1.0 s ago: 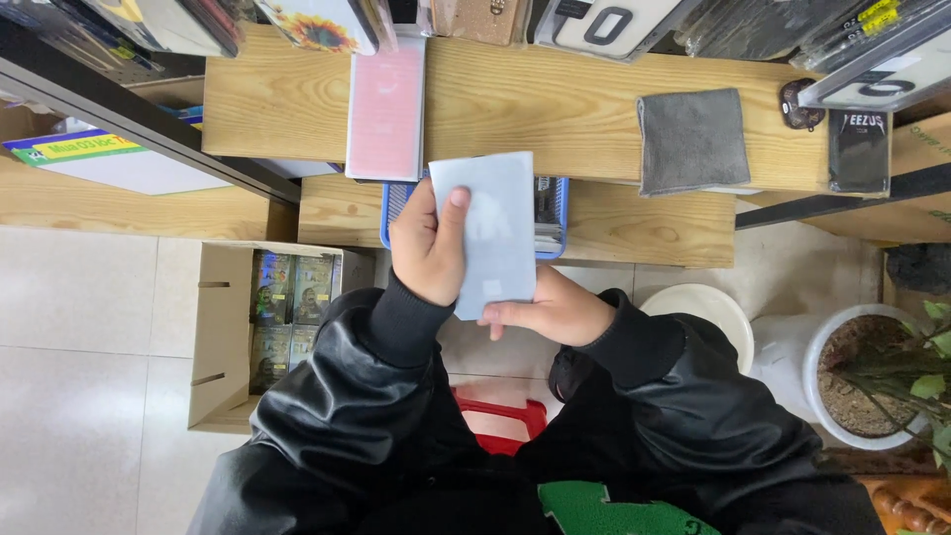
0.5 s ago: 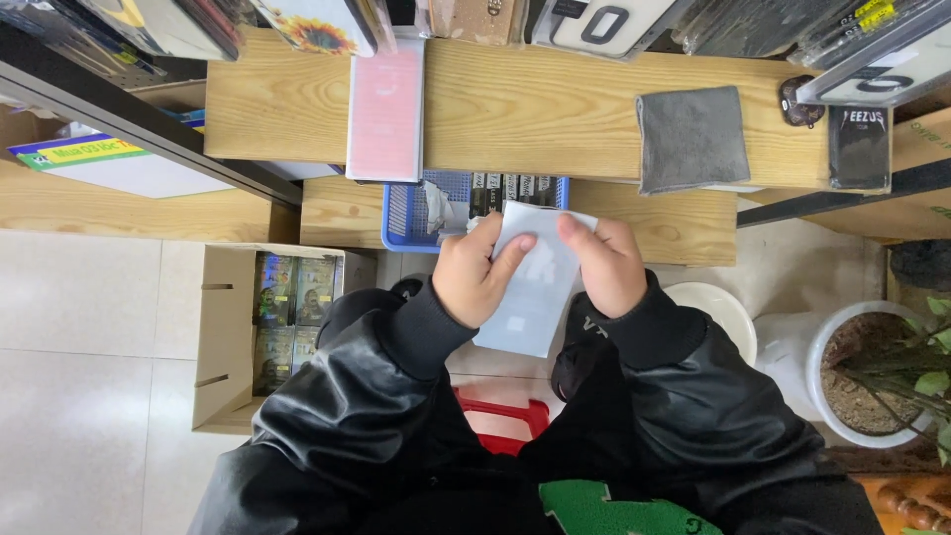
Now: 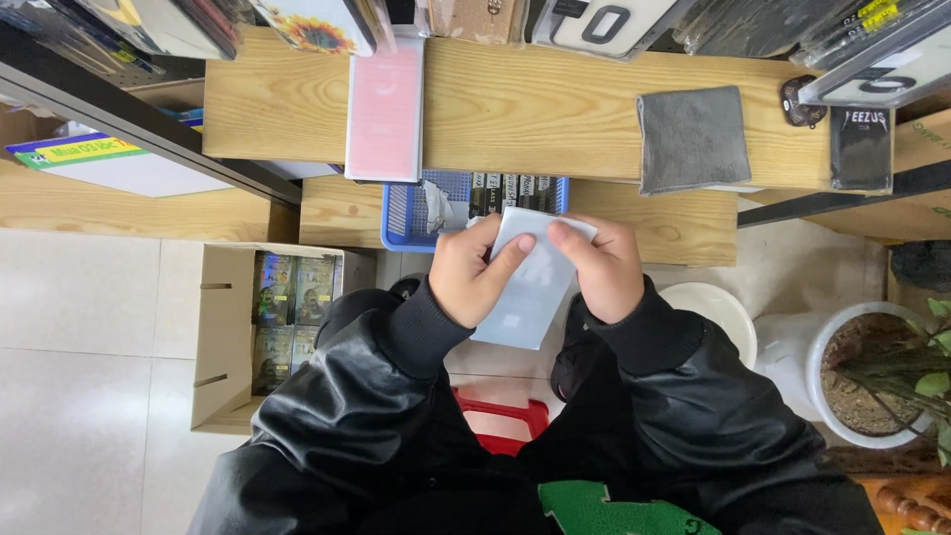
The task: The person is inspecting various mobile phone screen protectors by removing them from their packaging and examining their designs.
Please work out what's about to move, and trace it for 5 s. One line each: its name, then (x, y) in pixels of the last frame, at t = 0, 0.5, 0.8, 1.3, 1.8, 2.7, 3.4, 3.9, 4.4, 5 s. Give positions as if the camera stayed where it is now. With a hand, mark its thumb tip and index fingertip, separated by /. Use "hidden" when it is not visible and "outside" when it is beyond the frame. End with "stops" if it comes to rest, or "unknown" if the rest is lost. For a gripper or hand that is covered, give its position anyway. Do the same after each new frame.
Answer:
pale blue screen protector in translucent sleeve: (529, 278) (514, 275) (470, 239) (586, 133) (559, 152) (496, 211) (541, 262) (512, 248) (385, 112) (387, 94)
left hand: (527, 237)/(506, 258) (498, 210)/(498, 227) (397, 170)/(420, 202) (508, 228)/(508, 215) (503, 218)/(498, 216) (475, 206)/(476, 224) (542, 249)/(523, 252) (505, 248)/(505, 215) (368, 107)/(356, 77) (416, 128)/(361, 70)
right hand: (551, 229)/(549, 244) (552, 231)/(545, 258) (489, 299)/(494, 331) (563, 203)/(547, 249) (549, 218)/(538, 266) (496, 284)/(502, 320) (579, 205)/(566, 235) (611, 177)/(585, 173) (548, 217)/(530, 216) (530, 233)/(519, 233)

